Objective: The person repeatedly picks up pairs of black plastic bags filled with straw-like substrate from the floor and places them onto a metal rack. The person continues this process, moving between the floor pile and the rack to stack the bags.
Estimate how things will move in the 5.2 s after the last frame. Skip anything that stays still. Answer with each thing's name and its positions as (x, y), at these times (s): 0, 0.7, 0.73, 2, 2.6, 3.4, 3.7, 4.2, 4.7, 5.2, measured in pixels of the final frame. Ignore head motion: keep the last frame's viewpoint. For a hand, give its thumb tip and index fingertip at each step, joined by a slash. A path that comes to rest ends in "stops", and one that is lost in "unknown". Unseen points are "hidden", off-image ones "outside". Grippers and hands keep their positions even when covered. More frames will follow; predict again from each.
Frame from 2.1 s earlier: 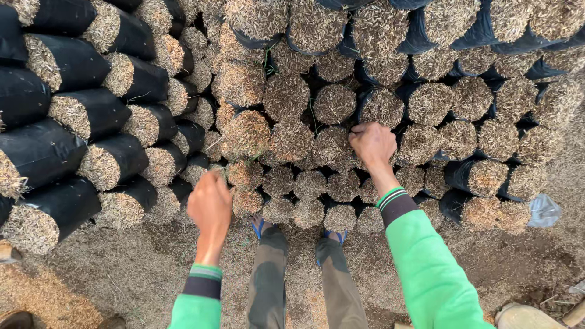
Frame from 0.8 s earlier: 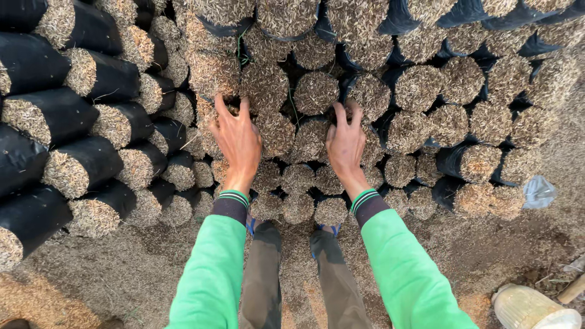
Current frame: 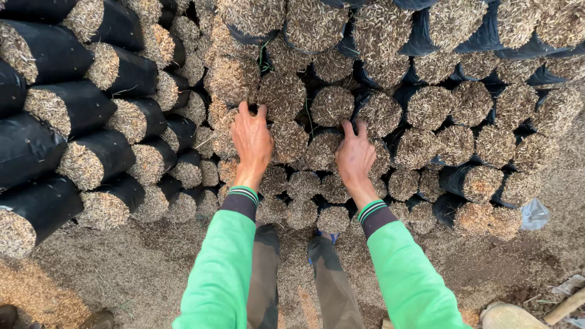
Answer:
bunch of black substrate bags: (259, 114) (258, 114) (259, 113) outside outside outside outside outside outside outside
bunch of black substrate bags: (353, 130) (353, 132) (353, 132) outside outside outside outside outside outside outside
left hand: (253, 132)/(260, 106) (258, 127)/(260, 114) (258, 129)/(260, 117) outside outside outside outside outside outside outside
right hand: (352, 141)/(346, 121) (350, 140)/(347, 121) (350, 140)/(347, 121) outside outside outside outside outside outside outside

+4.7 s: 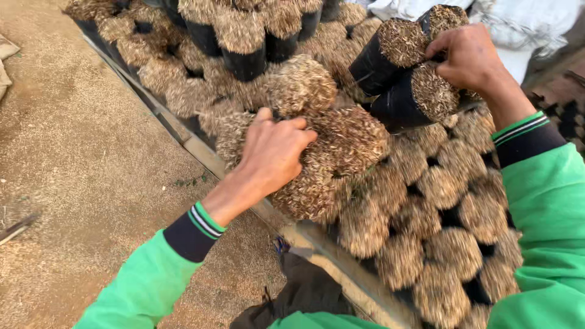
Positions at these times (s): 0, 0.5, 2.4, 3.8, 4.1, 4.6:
bunch of black substrate bags: (302, 137) (312, 51) (342, 37) hidden hidden hidden
bunch of black substrate bags: (422, 66) (363, 24) (387, 10) hidden hidden hidden
left hand: (285, 155)/(306, 142) (306, 72)/(321, 64) (395, 67)/(386, 67) outside outside unknown
right hand: (443, 59)/(428, 53) (371, 25)/(359, 17) (423, 13)/(431, 21) outside outside outside

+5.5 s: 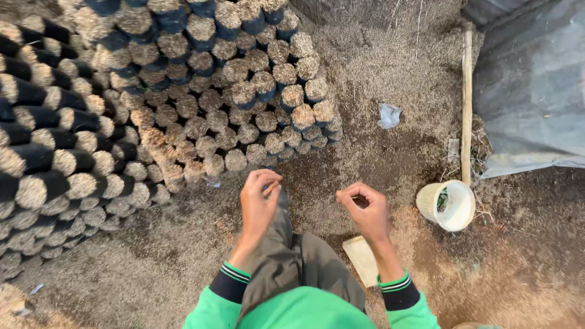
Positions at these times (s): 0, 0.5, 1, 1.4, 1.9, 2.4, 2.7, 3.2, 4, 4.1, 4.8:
bunch of black substrate bags: (249, 78) (249, 78) (249, 78) (249, 78) (249, 78) (249, 78) (249, 78) (249, 78) (249, 79) (250, 80) (253, 91)
left hand: (277, 188)/(280, 181) (269, 96)/(263, 93) (283, 121)/(280, 119) (286, 115)/(283, 112) (289, 115)/(285, 113) (265, 92)/(261, 90) (250, 84)/(248, 78) (252, 88)/(246, 75) (255, 88)/(252, 76) (254, 86)/(252, 76) (255, 95)/(256, 92)
right hand: (340, 195)/(340, 198) (317, 107)/(317, 104) (310, 108)/(309, 100) (312, 109)/(305, 100) (310, 109)/(306, 103) (312, 110)/(308, 104) (313, 112)/(309, 106) (313, 113)/(309, 105) (312, 111)/(308, 104) (311, 111)/(308, 104) (314, 114)/(312, 109)

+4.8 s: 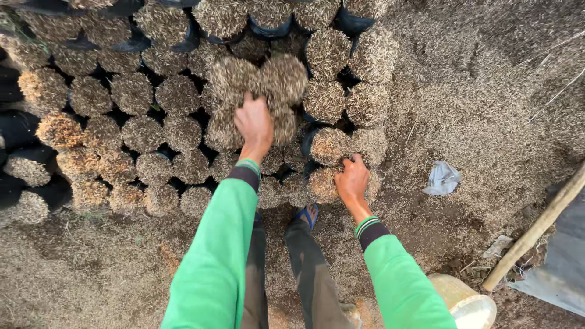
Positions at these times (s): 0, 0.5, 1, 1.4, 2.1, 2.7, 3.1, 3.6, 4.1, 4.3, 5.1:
bunch of black substrate bags: (255, 102) (228, 224) outside outside outside outside outside outside outside outside outside
bunch of black substrate bags: (346, 165) (369, 246) outside outside outside hidden hidden outside outside outside outside
left hand: (256, 112)/(260, 104) (235, 245)/(230, 227) outside outside outside outside outside outside outside outside outside
right hand: (344, 175)/(345, 163) (373, 261)/(376, 253) outside outside outside unknown

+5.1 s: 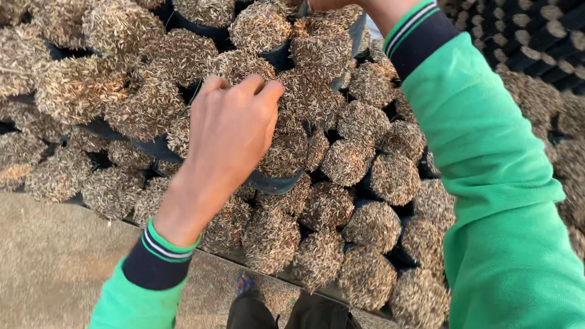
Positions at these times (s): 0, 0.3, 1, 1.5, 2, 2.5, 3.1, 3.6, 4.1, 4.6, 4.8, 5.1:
left hand: (269, 102)/(272, 97) (286, 238)/(275, 234) outside outside outside outside outside outside outside outside outside outside
right hand: (342, 20)/(336, 20) (423, 66)/(417, 72) outside outside outside outside outside outside outside outside outside outside

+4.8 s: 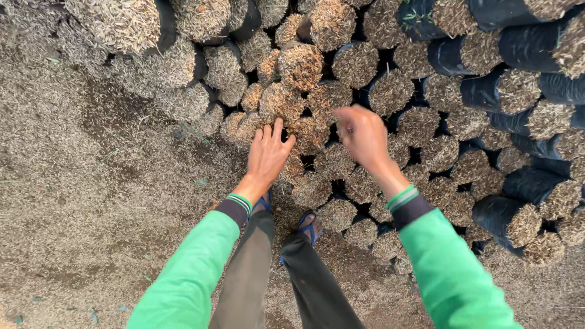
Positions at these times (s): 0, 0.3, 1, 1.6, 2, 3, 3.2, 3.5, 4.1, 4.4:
bunch of black substrate bags: (282, 133) (282, 133) (282, 136) (283, 138) (265, 153) outside outside hidden hidden hidden
bunch of black substrate bags: (328, 64) (328, 64) (328, 64) (329, 62) (322, 83) outside outside hidden hidden hidden
left hand: (277, 147)/(288, 135) (280, 144)/(283, 139) (281, 142)/(285, 140) (282, 141)/(284, 142) (271, 156)/(273, 155) outside outside unknown
right hand: (343, 122)/(336, 112) (333, 84)/(326, 64) (334, 81)/(326, 67) (333, 77)/(332, 78) (322, 95)/(320, 91) outside outside unknown

